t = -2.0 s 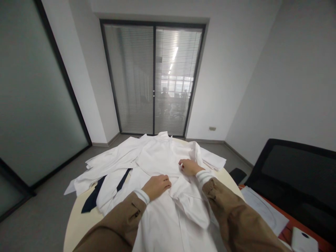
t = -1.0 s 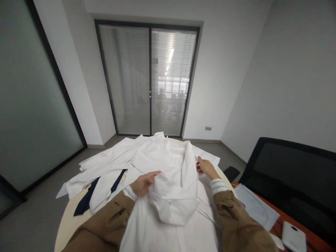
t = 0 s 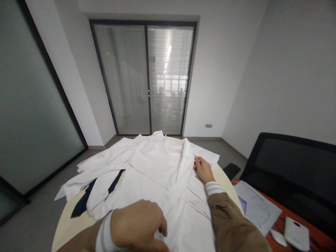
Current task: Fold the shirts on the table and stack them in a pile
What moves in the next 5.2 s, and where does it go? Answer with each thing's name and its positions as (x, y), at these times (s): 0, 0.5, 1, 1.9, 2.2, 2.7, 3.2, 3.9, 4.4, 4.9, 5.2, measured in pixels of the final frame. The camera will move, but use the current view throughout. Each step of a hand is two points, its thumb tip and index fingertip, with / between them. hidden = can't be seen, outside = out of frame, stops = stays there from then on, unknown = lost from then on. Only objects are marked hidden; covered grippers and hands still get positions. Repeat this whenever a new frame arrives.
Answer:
white long-sleeved shirt: (166, 186) (167, 186) (167, 186) (168, 185) (168, 185) (168, 185) (167, 185) (167, 180) (166, 176) (166, 176) (168, 180)
left hand: (169, 238)/(168, 227) (154, 200)/(161, 194) (161, 206)/(162, 199) (162, 174)/(163, 177) (158, 168)/(155, 172) (157, 170)/(157, 168) (155, 170)/(159, 169) (159, 174)/(163, 171) (161, 181)/(166, 170) (160, 179)/(165, 170) (160, 178)/(164, 170)
right hand: (196, 158)/(194, 161) (194, 162)/(193, 160) (197, 162)/(194, 160) (197, 159)/(196, 157) (207, 160)/(206, 157) (205, 161)/(203, 162) (201, 163)/(200, 162) (194, 143)/(195, 144) (190, 135)/(190, 135) unknown

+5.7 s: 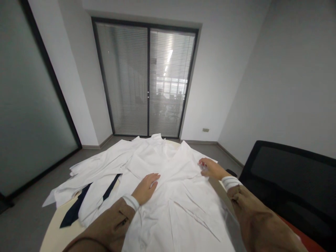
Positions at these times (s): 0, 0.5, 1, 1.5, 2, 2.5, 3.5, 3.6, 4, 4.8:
left hand: (156, 182)/(160, 176) (155, 183)/(161, 177) (156, 185)/(161, 178) (155, 187)/(159, 177) (151, 202)/(151, 188) (138, 198)/(138, 191) (129, 166)/(129, 164) (130, 167)/(129, 164) (130, 165)/(129, 167) (130, 168)/(128, 167)
right hand: (204, 172)/(199, 165) (205, 171)/(202, 167) (206, 169)/(206, 167) (207, 168)/(205, 164) (166, 194)/(163, 182) (169, 202)/(163, 192) (205, 201)/(214, 205) (208, 209)/(217, 209) (200, 179)/(205, 182) (162, 205)/(159, 182)

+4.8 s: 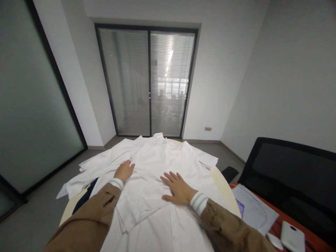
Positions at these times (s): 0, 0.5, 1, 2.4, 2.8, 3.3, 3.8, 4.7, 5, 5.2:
white long-sleeved shirt: (167, 189) (167, 190) (166, 189) (167, 188) (169, 187) (165, 183) (167, 180) (175, 186) (173, 183) (171, 181)
left hand: (133, 164)/(131, 164) (134, 166)/(132, 165) (140, 167)/(139, 165) (137, 166)/(137, 162) (147, 169)/(148, 163) (145, 178)/(147, 169) (162, 177)/(165, 173) (175, 209)/(181, 198) (167, 192)/(171, 181) (161, 186)/(162, 172)
right hand: (163, 196)/(161, 177) (160, 187)/(154, 182) (161, 178)/(157, 173) (158, 177)/(157, 167) (152, 155)/(154, 153) (147, 151)/(147, 153) unknown

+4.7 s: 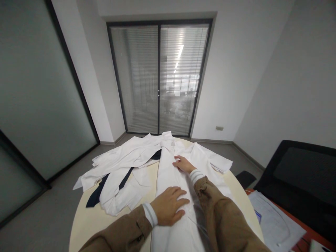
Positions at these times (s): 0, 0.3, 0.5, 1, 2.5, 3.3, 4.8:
white long-sleeved shirt: (185, 189) (183, 186) (180, 183) (179, 177) (184, 192) (184, 195) (176, 193)
left hand: (185, 214)/(191, 203) (176, 195)/(181, 184) (170, 188)/(170, 172) (162, 177)/(163, 171) (175, 208)/(181, 188) (182, 206)/(183, 185) (173, 200)/(181, 181)
right hand: (173, 163)/(173, 158) (170, 155)/(171, 149) (168, 147)/(168, 143) (160, 142)/(161, 141) unknown

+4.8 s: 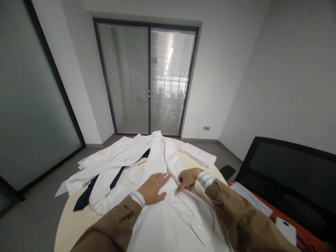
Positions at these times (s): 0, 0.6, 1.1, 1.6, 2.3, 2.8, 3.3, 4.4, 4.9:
white long-sleeved shirt: (167, 188) (166, 189) (167, 191) (165, 190) (165, 189) (165, 188) (164, 182) (164, 174) (164, 175)
left hand: (164, 194)/(171, 176) (164, 193)/(171, 179) (167, 184)/(169, 175) (166, 186)/(168, 175) (166, 185)/(168, 175) (168, 192)/(172, 179) (172, 215)/(178, 204) (172, 194)/(176, 181) (167, 192)/(172, 178)
right hand: (177, 193)/(183, 188) (182, 213)/(186, 210) (177, 220)/(178, 212) (180, 230)/(166, 217) outside/(166, 245) (171, 212)/(169, 215) (176, 152)/(174, 153) (175, 146)/(174, 142) (175, 148)/(174, 143)

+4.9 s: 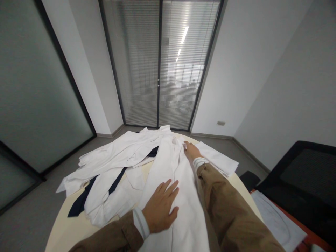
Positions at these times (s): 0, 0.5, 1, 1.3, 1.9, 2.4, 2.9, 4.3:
white long-sleeved shirt: (172, 183) (173, 187) (173, 194) (173, 199) (172, 202) (173, 198) (173, 195) (172, 189)
left hand: (175, 210)/(182, 191) (177, 218)/(186, 200) (180, 225)/(185, 200) outside/(193, 222) outside outside/(206, 242) (178, 199)/(180, 185) (160, 160)/(160, 157)
right hand: (186, 149)/(185, 142) (181, 155)/(184, 148) (179, 177)/(183, 165) (179, 178)/(182, 165) (181, 177)/(181, 166) (181, 177)/(182, 166) (177, 178)/(176, 168) (190, 155)/(190, 150)

